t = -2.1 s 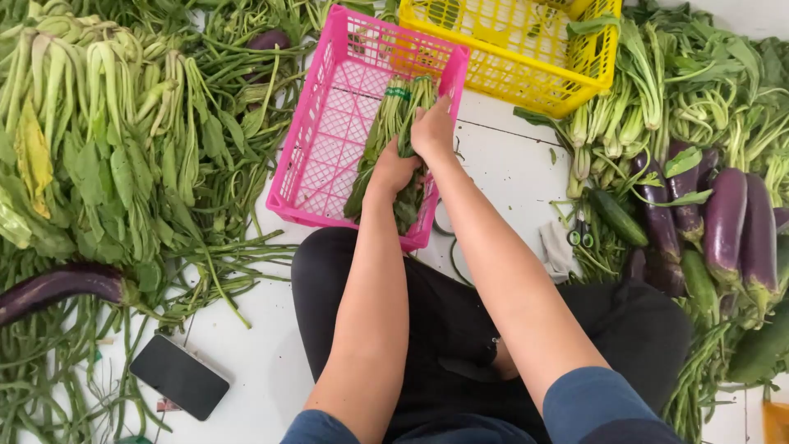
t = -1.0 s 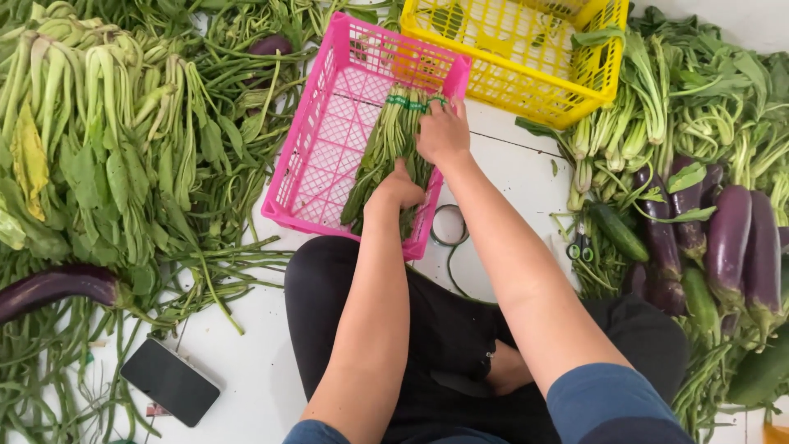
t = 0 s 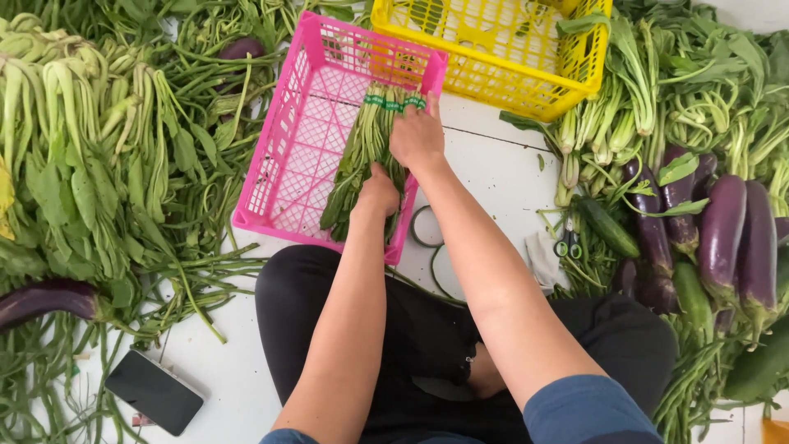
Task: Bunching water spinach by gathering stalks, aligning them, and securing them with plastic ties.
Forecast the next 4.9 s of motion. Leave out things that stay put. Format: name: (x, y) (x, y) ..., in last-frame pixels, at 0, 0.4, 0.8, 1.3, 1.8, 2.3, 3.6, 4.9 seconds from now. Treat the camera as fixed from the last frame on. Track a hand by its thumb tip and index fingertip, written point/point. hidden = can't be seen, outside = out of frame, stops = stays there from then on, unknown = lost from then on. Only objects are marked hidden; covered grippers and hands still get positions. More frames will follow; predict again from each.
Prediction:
tied water spinach bunch: (397, 165) (398, 167) (396, 172) (394, 169) (378, 196) stops
short leafy green stalk: (636, 80) (636, 80) (636, 80) (636, 80) (636, 80) (636, 80) (636, 80) (603, 142)
left hand: (386, 184)/(378, 174) (382, 185)/(382, 173) (382, 192)/(385, 179) (382, 201)/(387, 194) (436, 251)/(452, 241) (435, 247)/(450, 242) (475, 247)/(501, 238) (460, 249)/(477, 240)
right hand: (396, 129)/(402, 122) (400, 132)/(403, 112) (400, 133)/(400, 120) (416, 203)/(411, 178) (496, 274)/(493, 264) (490, 285)/(488, 283) (578, 177)/(588, 176) (595, 167)/(607, 157)

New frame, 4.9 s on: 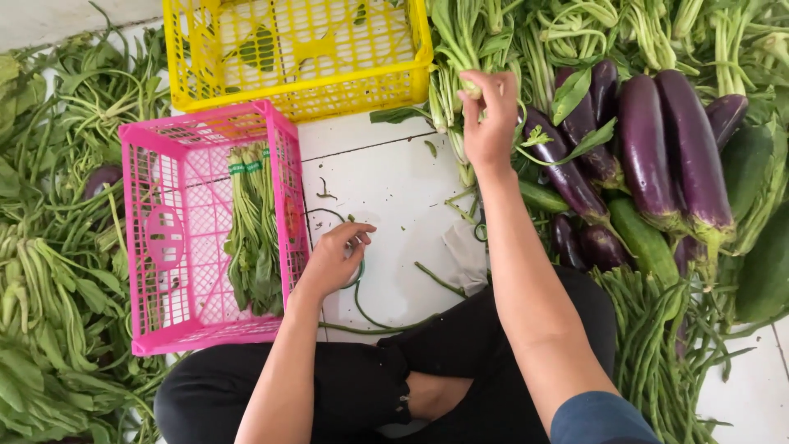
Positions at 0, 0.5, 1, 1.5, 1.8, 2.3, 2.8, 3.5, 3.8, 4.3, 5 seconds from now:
short leafy green stalk: (461, 52) (459, 61) (468, 51) (478, 72) (477, 122) (418, 217) (370, 302) (331, 349) (335, 337) (336, 309) (332, 271)
left hand: (358, 250)/(373, 232) (356, 251)/(372, 233) (356, 252)/(372, 234) (355, 252)/(371, 234) (364, 260)/(382, 244) (359, 239)/(371, 224) (283, 249)/(334, 220) (259, 261)/(342, 227) (281, 251)/(343, 225) (296, 234)/(353, 215) (295, 228)/(350, 210)
right hand: (461, 89)/(460, 74) (455, 108)/(471, 76) (480, 88)/(490, 75) (514, 60)/(520, 36) (535, 59)/(516, 46) (420, 175)/(415, 134) (357, 236)/(361, 197) (325, 285)/(318, 276) (345, 255)/(334, 246) (404, 149)/(403, 134) (477, 86)/(479, 61)

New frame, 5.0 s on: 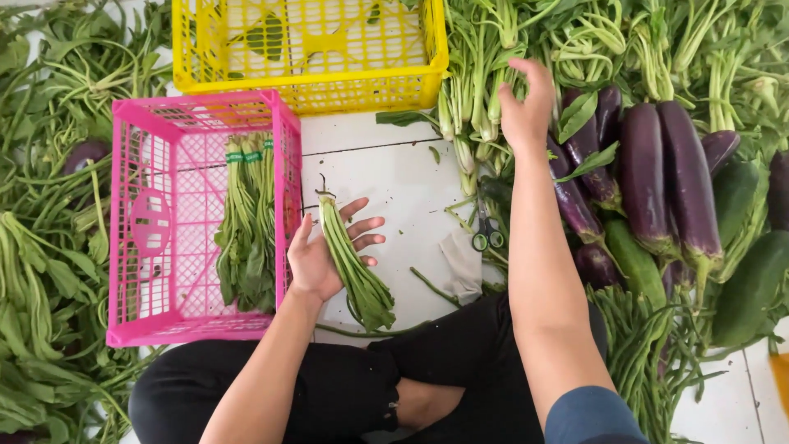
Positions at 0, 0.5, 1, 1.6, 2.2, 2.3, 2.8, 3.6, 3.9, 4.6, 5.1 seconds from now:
short leafy green stalk: (351, 261) (350, 258) (348, 259) (348, 259) (344, 254) (340, 249) (339, 284) (310, 319) (314, 321) (311, 305) (296, 273)
long leafy green stalk: (507, 22) (507, 22) (507, 22) (506, 13) outside outside (512, 164) (438, 279) (380, 287) (322, 273) (306, 249)
left hand: (307, 213)/(364, 200) (309, 209)/(363, 195) (310, 211)/(362, 197) (300, 206)/(360, 198) (300, 205)/(358, 194) (299, 203)/(343, 190) (308, 245)/(324, 227) (235, 275)/(291, 234) (242, 271)/(300, 237) (226, 256)/(277, 227) (221, 239)/(260, 205)
right hand: (504, 88)/(509, 63) (486, 77)/(494, 36) (489, 80)/(497, 35) (486, 79)/(494, 34) (514, 31)/outside (527, 25)/outside (562, 141)/(594, 80) (443, 269)/(423, 227) (366, 277)/(354, 249) (370, 253)/(366, 214) (464, 202)/(425, 185)

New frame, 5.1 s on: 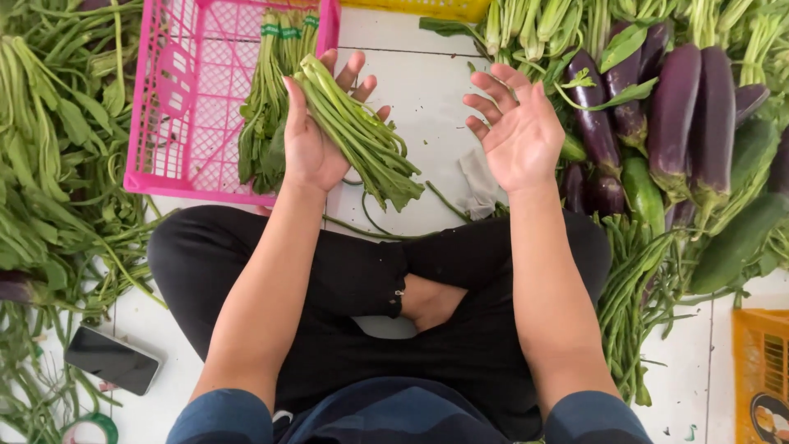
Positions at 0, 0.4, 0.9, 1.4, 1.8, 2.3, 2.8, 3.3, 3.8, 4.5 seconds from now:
short leafy green stalk: (349, 138) (381, 133) (375, 135) (371, 139) (372, 146) (372, 150) (363, 145) (368, 150) (370, 150) (365, 127)
long leafy green stalk: (360, 120) (389, 116) (392, 122) (403, 109) (402, 125) (421, 116) (500, 77) (445, 130) (437, 127) (459, 109)
left hand: (284, 80)/(330, 53) (344, 92)/(371, 60) (372, 100)/(383, 66) (368, 100)/(371, 58) (376, 115)/(377, 71) (368, 111)/(373, 69) (353, 103)/(359, 64) (360, 107)/(369, 76) (363, 106)/(374, 78) (348, 82)/(359, 58)
right hand: (537, 88)/(498, 68) (515, 84)/(485, 69) (404, 156)/(398, 134) (419, 132)/(416, 122) (413, 143)/(390, 133) (420, 128)/(412, 120) (496, 84)/(495, 72) (437, 98)/(454, 88) (435, 122)/(431, 82) (404, 83)/(417, 33)

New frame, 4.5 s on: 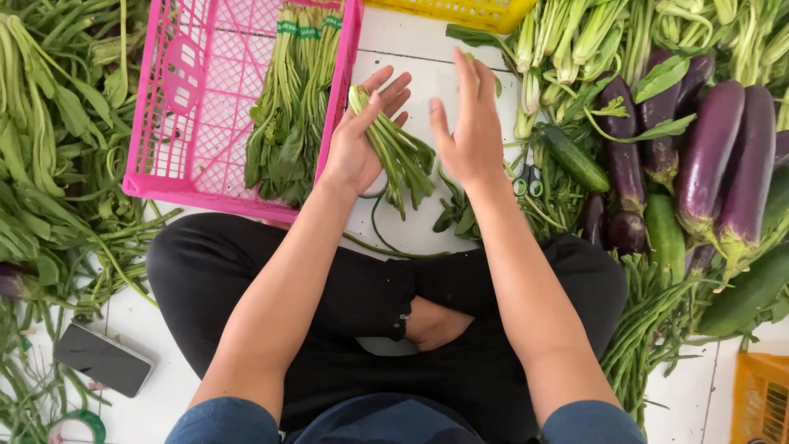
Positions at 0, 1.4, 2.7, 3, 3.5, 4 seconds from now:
short leafy green stalk: (392, 146) (452, 102) (455, 114) stops
green tape roll: (372, 185) (369, 170) (427, 192) (425, 218) (447, 211) (453, 146)
left hand: (376, 95)/(389, 70) (381, 187)/(375, 189) (427, 191)/(421, 181) (429, 203)/(423, 190) (439, 197)/(436, 189) (443, 168)/(442, 164)
right hand: (435, 101)/(456, 52) (445, 122)/(444, 101) (421, 181)/(431, 181) (422, 198)/(432, 190) (437, 192)/(446, 179) (443, 160)/(446, 165)

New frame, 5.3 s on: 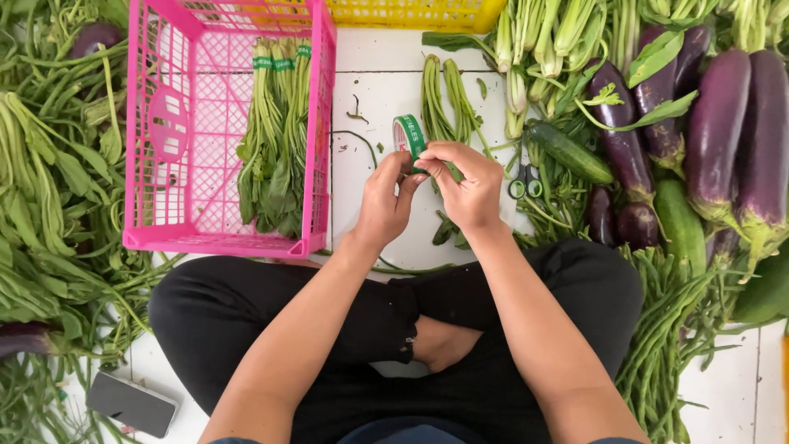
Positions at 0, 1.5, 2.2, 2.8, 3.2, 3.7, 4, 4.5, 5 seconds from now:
green tape roll: (411, 139) (407, 146) (436, 158) (432, 162) (412, 171) (401, 170) (407, 178) (417, 207) (416, 206)
left hand: (423, 170)/(421, 163) (431, 174)/(423, 162) (426, 166)/(413, 181) (435, 175)/(430, 182) (424, 173)/(418, 180) (416, 166)/(410, 179) (423, 180)/(400, 198) (435, 214)/(445, 171) (436, 213)/(438, 152)
right hand: (419, 154)/(419, 158) (430, 155)/(429, 156) (457, 145)/(461, 145) (443, 147)/(440, 143) (464, 135)/(467, 134) (464, 140)/(471, 130) (463, 144)/(475, 126) (446, 153)/(460, 124) (516, 165)/(533, 158)

